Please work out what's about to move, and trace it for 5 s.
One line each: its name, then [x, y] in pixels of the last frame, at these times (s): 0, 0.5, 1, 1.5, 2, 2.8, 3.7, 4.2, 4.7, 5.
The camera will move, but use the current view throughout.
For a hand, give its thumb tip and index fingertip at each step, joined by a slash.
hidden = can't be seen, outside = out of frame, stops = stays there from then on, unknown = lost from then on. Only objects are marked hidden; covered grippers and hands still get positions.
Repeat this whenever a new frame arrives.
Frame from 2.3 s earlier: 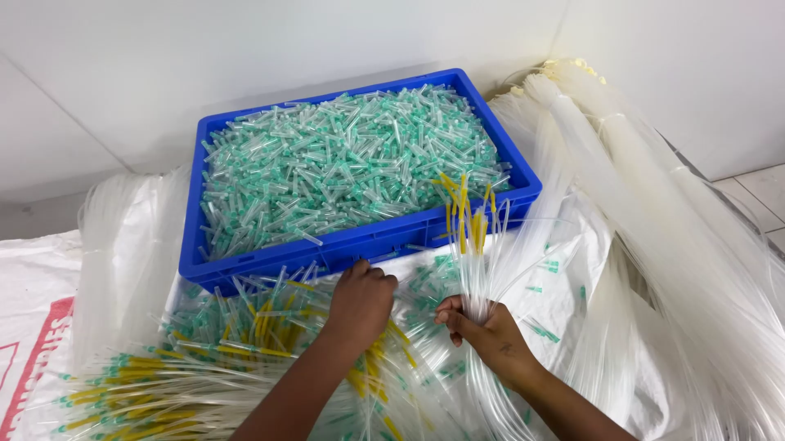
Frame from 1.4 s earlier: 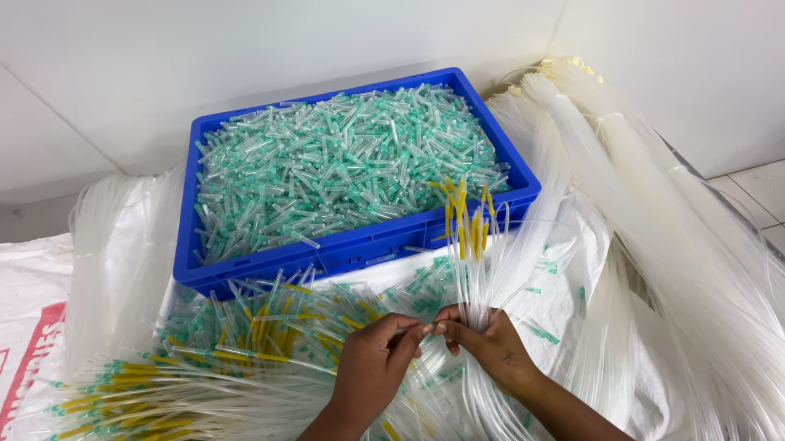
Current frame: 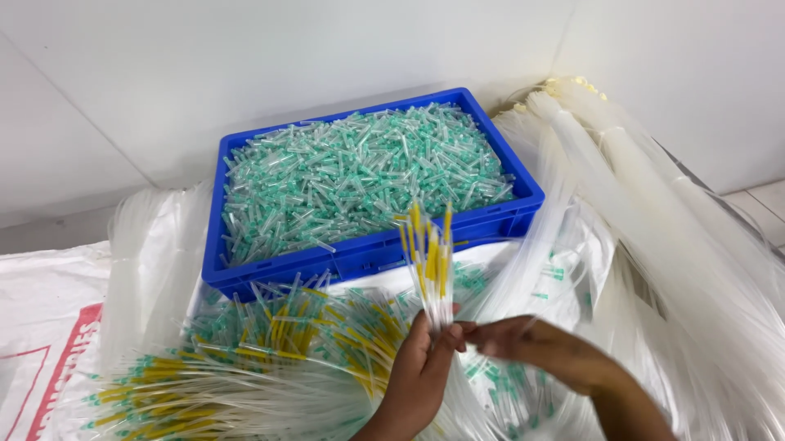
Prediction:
bunch of clear tubes with yellow tips: [435, 294] [465, 306] [439, 296] [497, 307] [482, 305] [479, 294] [498, 285] [482, 291] [481, 296] [479, 304]
left hand: [455, 329]/[462, 314] [455, 290]/[489, 299] [461, 300]/[470, 303] [520, 354]/[517, 359] [446, 312]/[450, 297] [432, 297]/[433, 304] [438, 299]/[438, 286] [430, 303]/[431, 290] [433, 313]/[432, 304] [434, 306]/[427, 324]
right hand: [489, 354]/[470, 340] outside/[476, 432] unknown

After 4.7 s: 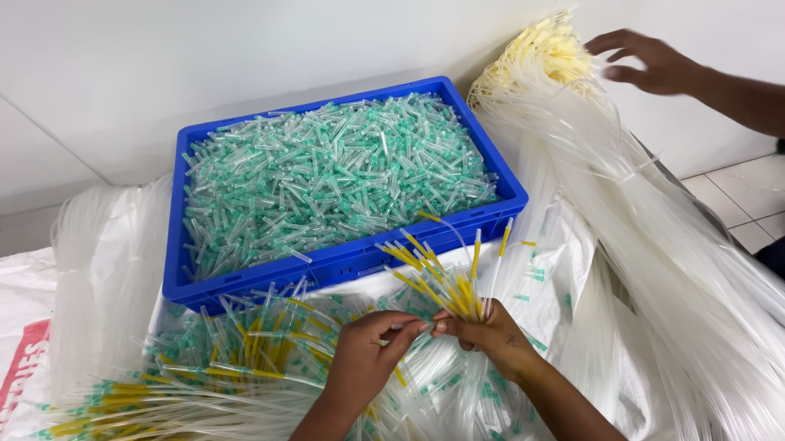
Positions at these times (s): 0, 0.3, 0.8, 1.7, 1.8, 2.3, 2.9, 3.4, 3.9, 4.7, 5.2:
left hand: [421, 331]/[420, 320] [421, 322]/[414, 341] [290, 314]/[274, 309] [438, 340]/[418, 285] [443, 348]/[424, 293] [426, 314]/[431, 297] [402, 324]/[397, 325] [407, 332]/[408, 316] [410, 340]/[407, 331] [413, 302]/[402, 264] [427, 321]/[430, 319]
right hand: [443, 325]/[439, 322] [440, 328]/[437, 320] [454, 306]/[442, 310] [442, 329]/[431, 318] [447, 324]/[436, 318] [452, 312]/[445, 304] [446, 318]/[433, 313] [447, 322]/[435, 318] [442, 332]/[433, 328] [441, 333]/[424, 323] [442, 334]/[438, 321]

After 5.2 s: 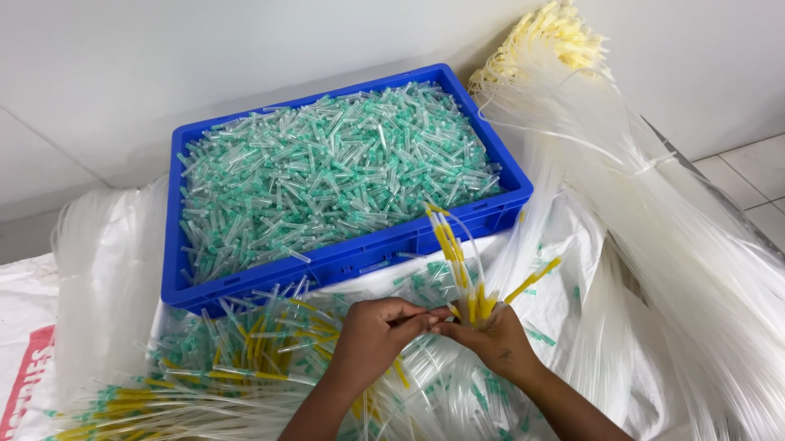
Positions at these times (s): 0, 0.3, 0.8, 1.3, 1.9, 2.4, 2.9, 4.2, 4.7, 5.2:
bunch of clear tubes with yellow tips: [478, 306] [475, 298] [474, 296] [470, 301] [471, 301] [482, 299] [483, 287] [475, 289] [477, 308] [470, 302]
green needle with clear cap: hidden hidden [415, 305] [417, 325] hidden hidden hidden hidden hidden hidden
left hand: [425, 315]/[429, 313] [396, 319]/[406, 312] [404, 308]/[404, 293] [406, 332]/[403, 323] [288, 311]/[278, 315] [419, 309]/[419, 297] [399, 323]/[406, 315] [423, 318]/[416, 313] [414, 315]/[407, 338] [404, 296]/[399, 285]
right hand: [442, 327]/[438, 314] [445, 314]/[441, 309] [446, 315]/[436, 311] [444, 324]/[436, 320] [442, 315]/[425, 320] [444, 314]/[434, 302] [456, 298]/[443, 298] [445, 308]/[437, 305] [444, 322]/[435, 315] [442, 320]/[424, 316]

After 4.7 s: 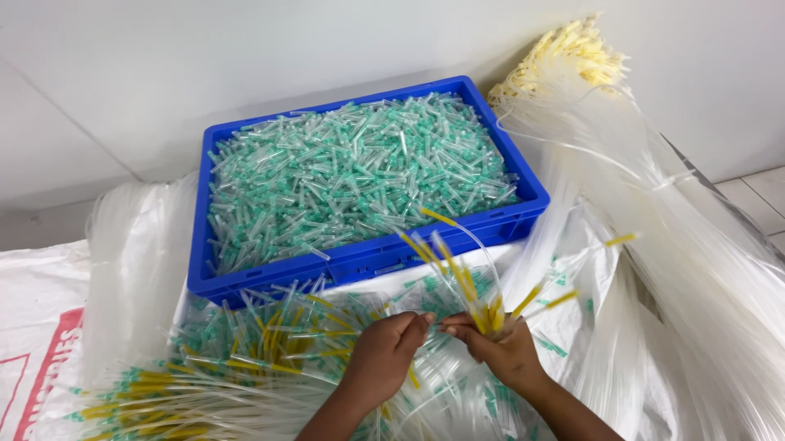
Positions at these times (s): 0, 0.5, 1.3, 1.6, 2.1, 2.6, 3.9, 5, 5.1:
bunch of clear tubes with yellow tips: [489, 316] [483, 310] [502, 299] [493, 298] [491, 297] [490, 299] [492, 299] [468, 333] [473, 339]
pile of yellow-tipped tubes with green needles: [243, 380] [243, 380] [243, 380] [243, 380] [243, 380] [243, 380] [243, 380] [242, 421] [241, 417]
left hand: [427, 320]/[420, 343] [418, 301]/[413, 290] [460, 354]/[444, 358] [403, 304]/[395, 302] [404, 301]/[404, 285] [412, 314]/[416, 306] [393, 319]/[381, 323] [391, 391]/[377, 377] [374, 401]/[354, 399]
right hand: [456, 329]/[447, 322] [454, 327]/[437, 322] [473, 310]/[456, 296] [465, 308]/[451, 306] [460, 312]/[455, 316] [459, 311]/[453, 315] [467, 313]/[451, 305] [472, 363]/[494, 356] [479, 366]/[492, 363]

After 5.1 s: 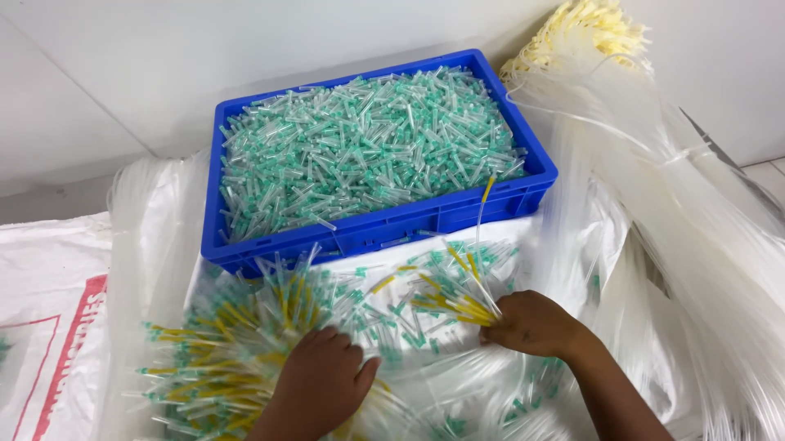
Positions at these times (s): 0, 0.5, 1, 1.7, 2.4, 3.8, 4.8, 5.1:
bunch of clear tubes with yellow tips: [478, 311] [504, 263] [518, 251] [518, 261] [514, 264] [488, 289] [474, 291] [475, 294]
handful of green capped needles: hidden hidden [402, 157] [436, 260] [441, 286] hidden hidden hidden
left hand: [378, 364]/[359, 362] [396, 206]/[391, 159] [407, 181]/[409, 133] [425, 286]/[442, 254] [406, 331]/[407, 327] [367, 287]/[367, 278] [414, 321]/[420, 311] [416, 313]/[411, 313]
right hand: [483, 336]/[497, 335] [490, 277]/[477, 283] [496, 255]/[483, 271] [497, 271]/[480, 243] [490, 277]/[469, 258] [456, 300]/[449, 292] [445, 314]/[441, 309] [441, 308]/[436, 302]

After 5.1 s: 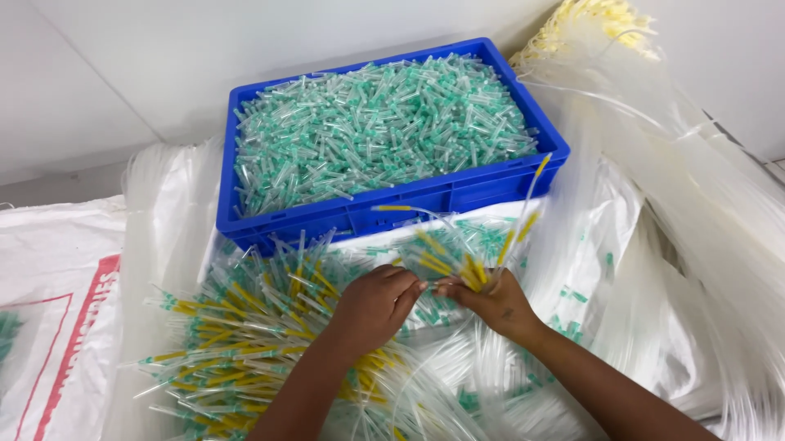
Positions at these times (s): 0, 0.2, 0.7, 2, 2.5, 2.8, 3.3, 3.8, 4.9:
left hand: [421, 292]/[416, 293] [378, 279]/[371, 292] [310, 263]/[304, 239] [408, 289]/[407, 275] [413, 297]/[408, 293] [372, 289]/[365, 296] [412, 263]/[410, 240] [422, 275]/[423, 268] [418, 277]/[421, 269]
right hand: [446, 290]/[441, 285] [455, 276]/[444, 272] [447, 286]/[439, 289] [442, 291]/[437, 288] [442, 300]/[437, 295] [447, 286]/[434, 282] [439, 299]/[423, 289] [444, 286]/[435, 278] [449, 286]/[444, 280]

